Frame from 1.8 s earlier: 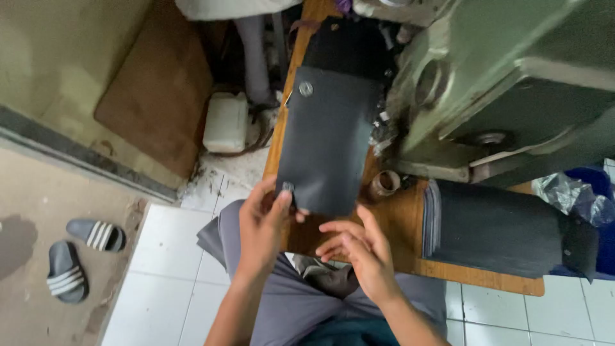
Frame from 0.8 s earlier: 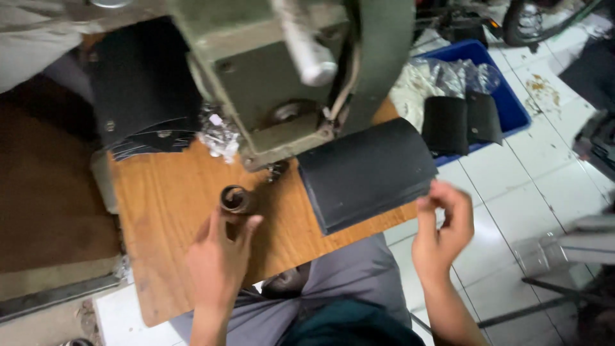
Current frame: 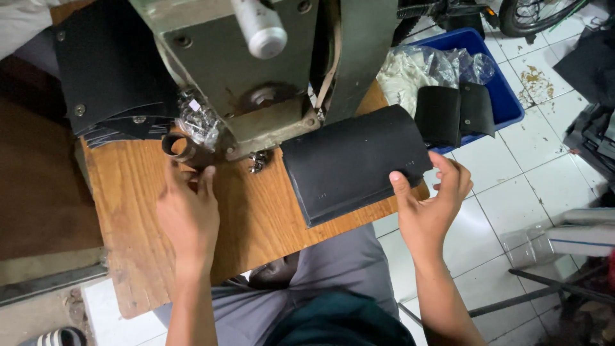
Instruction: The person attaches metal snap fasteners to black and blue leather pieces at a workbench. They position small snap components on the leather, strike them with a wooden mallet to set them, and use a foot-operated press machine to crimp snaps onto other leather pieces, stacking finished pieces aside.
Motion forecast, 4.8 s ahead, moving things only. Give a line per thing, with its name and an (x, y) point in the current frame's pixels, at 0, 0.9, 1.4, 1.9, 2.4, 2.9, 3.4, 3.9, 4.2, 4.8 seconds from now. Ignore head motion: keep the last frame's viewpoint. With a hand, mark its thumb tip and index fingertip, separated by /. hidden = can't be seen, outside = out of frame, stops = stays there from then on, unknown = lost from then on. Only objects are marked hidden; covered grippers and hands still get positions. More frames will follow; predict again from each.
black leather piece with blue back: (357, 161) (183, 249) (172, 248) (154, 258) stops
brown cylindrical striking tool: (187, 152) (173, 165) stops
clump of metal snaps: (258, 161) (258, 161) (254, 170) (231, 242) (230, 180) stops
small metal snap: hidden hidden hidden (232, 238) (256, 253) (230, 269) (231, 273) (180, 271) (207, 267) (216, 291)
left hand: (212, 167)/(181, 157) (131, 299)/(103, 292) (117, 295)/(94, 293) (210, 264)/(205, 250) (193, 239)/(187, 223) (224, 270)/(234, 271) (227, 271)/(231, 268) (173, 271)/(179, 264) (203, 278)/(207, 271) (210, 298)/(198, 298)
right hand: (392, 172)/(430, 152) (270, 216)/(264, 212) (233, 189)/(228, 178) (233, 247)/(227, 232) (252, 265)/(251, 243) (232, 279)/(229, 261) (235, 281)/(233, 270) (226, 211)/(218, 205) (216, 273)/(207, 254) (231, 294)/(224, 278)

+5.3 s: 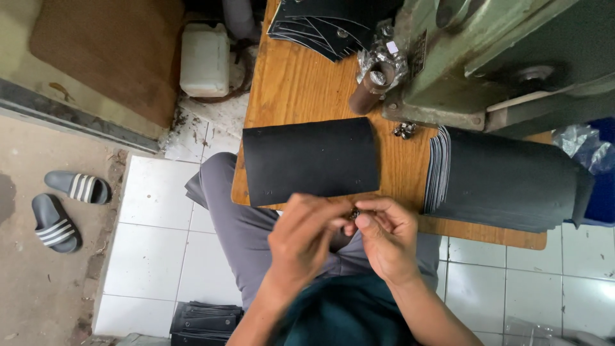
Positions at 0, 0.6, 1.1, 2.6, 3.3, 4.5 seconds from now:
black leather piece with blue back: (311, 161) (324, 166) (323, 167) (292, 162) (300, 159) (277, 167)
clump of metal snaps: (405, 130) (405, 130) (405, 130) (405, 130) (416, 118) (371, 131)
small metal snap: (355, 213) (309, 203) (298, 216) (251, 197) (260, 192) (234, 199)
left hand: (344, 217)/(347, 207) (268, 198)/(260, 185) (275, 209)/(284, 201) (254, 196)/(233, 181) (261, 192)/(239, 171) (227, 201)/(222, 181)
right hand: (362, 223)/(359, 206) (309, 204)/(307, 198) (302, 214)/(302, 213) (402, 153)/(403, 146) (429, 115)/(428, 109) (360, 173)/(359, 148)

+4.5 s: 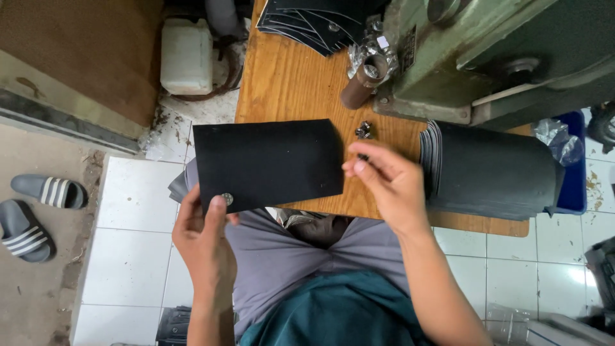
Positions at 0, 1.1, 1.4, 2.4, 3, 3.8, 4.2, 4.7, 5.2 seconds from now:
black leather piece with blue back: (269, 165) (270, 164) (270, 169) (286, 166) (282, 179) (274, 193) (283, 209) (274, 157) (281, 162)
brown cylindrical striking tool: (363, 83) (363, 83) (363, 83) (363, 83) (363, 83) (363, 83) (361, 84) (335, 123) (290, 163)
small metal snap: (226, 199) (223, 218) (227, 224) (227, 211) (222, 227) hidden hidden hidden hidden
small metal snap: (362, 158) (336, 197) (337, 200) (333, 201) (333, 205) hidden hidden hidden hidden
left hand: (219, 201)/(212, 181) (296, 193)/(314, 187) (297, 199)/(311, 187) (294, 202)/(310, 206) (320, 213)/(313, 209) (228, 237)/(241, 229) (220, 221)/(226, 226) (243, 206)/(244, 207) (254, 188)/(233, 170)
right hand: (353, 169)/(352, 145) (334, 196)/(330, 193) (338, 196)/(334, 195) (337, 207)/(337, 182) (336, 207)/(338, 189) (330, 158)/(334, 162) (344, 90)/(371, 47) (318, 124)/(339, 87) (262, 165)/(272, 156)

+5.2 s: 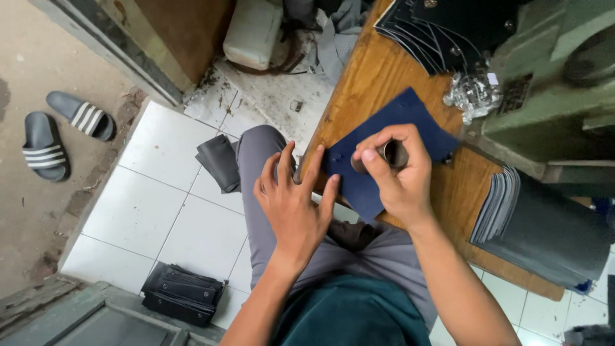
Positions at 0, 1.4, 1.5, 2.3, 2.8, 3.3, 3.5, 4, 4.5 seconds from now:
black leather piece with blue back: (394, 154) (372, 173) (372, 172) (383, 168) (390, 170) (361, 177) (341, 186) (330, 180) (328, 176)
brown cylindrical striking tool: (381, 157) (360, 139) (360, 142) (334, 160) (347, 148) (406, 144) (419, 170) (418, 167) (370, 132)
left hand: (336, 170)/(323, 146) (323, 170)/(310, 147) (324, 169)/(310, 145) (336, 190)/(292, 141) (341, 185)/(317, 147) (319, 190)/(298, 147) (281, 185)/(267, 144) (370, 191)/(354, 134) (376, 199)/(354, 133)
right hand: (365, 150)/(374, 145) (376, 109)/(375, 122) (384, 110)/(384, 121) (308, 149)/(315, 161) (335, 133)/(337, 144) (421, 117)/(418, 127) (435, 147)/(433, 156) (435, 146)/(434, 155) (350, 129)/(351, 137)

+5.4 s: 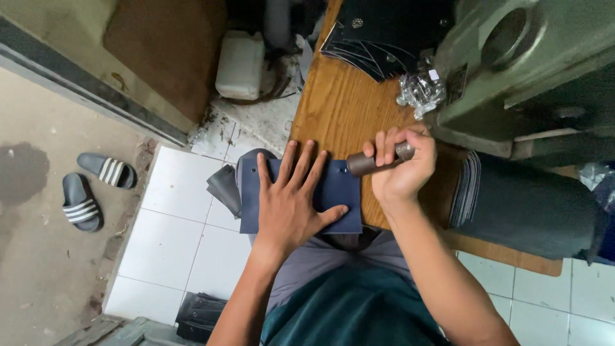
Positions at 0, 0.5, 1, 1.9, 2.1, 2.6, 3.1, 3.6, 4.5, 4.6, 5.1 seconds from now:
black leather piece with blue back: (301, 196) (300, 197) (298, 195) (298, 192) (300, 195) (293, 199) (328, 157) (389, 26) (386, 12) (382, 21) (382, 21)
brown cylindrical striking tool: (380, 158) (341, 171) (365, 147) (369, 148) (401, 145) stops
small metal snap: hidden hidden hidden hidden hidden hidden hidden outside (366, 17) stops
left hand: (349, 208)/(324, 150) (346, 211)/(305, 142) (347, 213)/(306, 139) (348, 208)/(315, 144) (313, 179)/(295, 141) (225, 190)/(238, 204) (306, 188)/(304, 163) (387, 24)/(369, 15) (402, 71)/(412, 44) (387, 98)/(402, 71) (486, 240)/(482, 199)
right hand: (412, 134)/(405, 141) (323, 161)/(322, 168) (376, 115)/(373, 128) (358, 129)/(355, 142) (405, 122)/(398, 136) (326, 211)/(305, 197) (357, 201)/(363, 177) (382, 234)/(384, 198) (413, 252)/(407, 234) (434, 256)/(432, 244) (568, 249)/(596, 246)

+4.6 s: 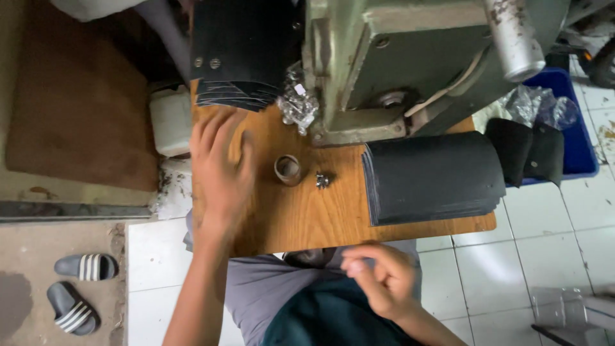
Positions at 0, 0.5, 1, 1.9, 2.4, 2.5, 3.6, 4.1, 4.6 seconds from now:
black leather piece: (436, 176) (436, 176) (459, 178) (218, 230) (245, 206) (245, 203) (240, 203) stops
brown cylindrical striking tool: (288, 170) (288, 170) (288, 170) (289, 162) (288, 127) stops
clump of metal snaps: (323, 180) (323, 180) (323, 180) (323, 180) (323, 180) (330, 179) (328, 200) (333, 170) (333, 170)
small metal snap: hidden hidden hidden hidden hidden hidden (283, 228) (294, 241) (294, 253)
left hand: (248, 139)/(243, 113) (398, 231)/(384, 191) (398, 230)/(383, 195) (193, 270)/(201, 265) (245, 245)/(236, 275) (243, 239)/(238, 284) (288, 233)/(282, 219) (289, 242)/(288, 240) (289, 248)/(288, 250)
right hand: (352, 266)/(348, 255) (491, 203)/(519, 188) (512, 212)/(533, 204) (281, 178)/(297, 159) (325, 166)/(320, 138) (321, 192)/(319, 165) (324, 205)/(321, 192) (298, 240)/(295, 239) (295, 258)/(296, 252)

